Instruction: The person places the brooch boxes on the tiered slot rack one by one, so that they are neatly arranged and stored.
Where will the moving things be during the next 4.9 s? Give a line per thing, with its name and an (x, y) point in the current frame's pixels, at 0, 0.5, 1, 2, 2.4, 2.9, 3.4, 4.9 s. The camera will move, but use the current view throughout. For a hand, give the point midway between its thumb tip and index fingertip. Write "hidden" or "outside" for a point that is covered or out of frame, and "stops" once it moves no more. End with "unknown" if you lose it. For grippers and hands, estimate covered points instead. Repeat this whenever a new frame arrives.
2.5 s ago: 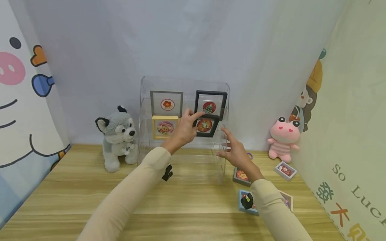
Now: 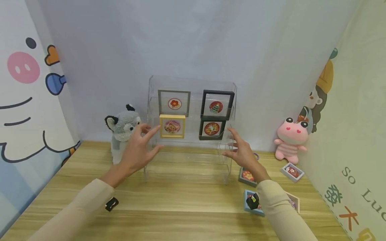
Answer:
light blue brooch box: (255, 203) (255, 203) (255, 203) (255, 203) (255, 203) (255, 202) (255, 201) (204, 151)
left hand: (162, 136) (156, 152) (155, 155) stops
right hand: (221, 139) (221, 139) (221, 139) (243, 154) (248, 185) (249, 198) (249, 196) (204, 148)

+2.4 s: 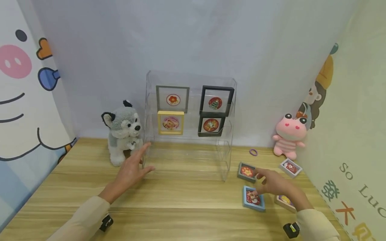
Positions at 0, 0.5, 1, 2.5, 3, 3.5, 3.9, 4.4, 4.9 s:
light blue brooch box: (253, 198) (253, 198) (254, 197) (203, 148) (185, 142) (172, 145) (170, 149) stops
right hand: (247, 181) (248, 195) (247, 192) (203, 145) (184, 139) (172, 141) (171, 143) (171, 144) (178, 143)

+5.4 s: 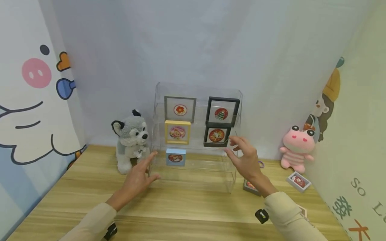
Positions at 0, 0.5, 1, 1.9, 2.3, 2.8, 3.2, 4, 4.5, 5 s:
small gray brooch box with red and gold brooch: (252, 186) (252, 186) (252, 186) (253, 181) (253, 180) (256, 172) (258, 155) (227, 147) (213, 153) (213, 158)
right hand: (222, 143) (247, 152) (248, 175) (249, 180) (249, 178) (253, 169) (256, 152) (226, 144) (211, 149) (210, 152)

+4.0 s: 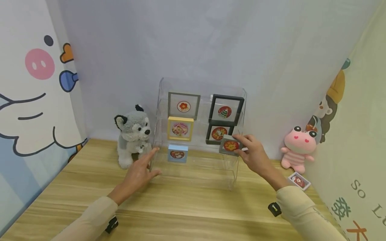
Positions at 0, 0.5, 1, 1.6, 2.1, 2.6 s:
small gray brooch box with red and gold brooch: (230, 145) (216, 151) (215, 156) stops
right hand: (229, 142) (214, 147) (212, 150) (214, 150) (229, 143) (265, 149)

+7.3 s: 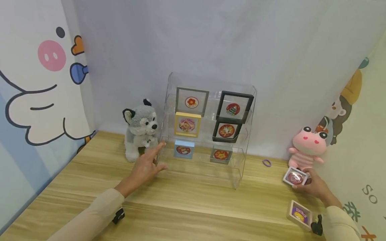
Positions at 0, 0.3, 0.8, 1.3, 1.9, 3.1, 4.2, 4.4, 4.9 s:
pale lavender brooch box with Santa brooch: (296, 177) (294, 174) (288, 161) (269, 155) (227, 161) (185, 168) stops
right hand: (289, 176) (289, 172) (284, 158) (266, 155) (227, 160) (186, 165) (190, 166) (197, 164) (236, 160)

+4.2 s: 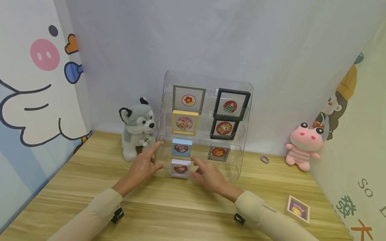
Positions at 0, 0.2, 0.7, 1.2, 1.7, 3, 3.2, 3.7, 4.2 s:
beige brooch box with purple brooch: (298, 209) (298, 209) (298, 209) (298, 209) (298, 209) (292, 196) (290, 194) (274, 174) (231, 161)
right hand: (188, 164) (195, 162) (234, 158) (270, 171) (285, 192) (286, 191) (285, 190) (270, 171) (230, 159)

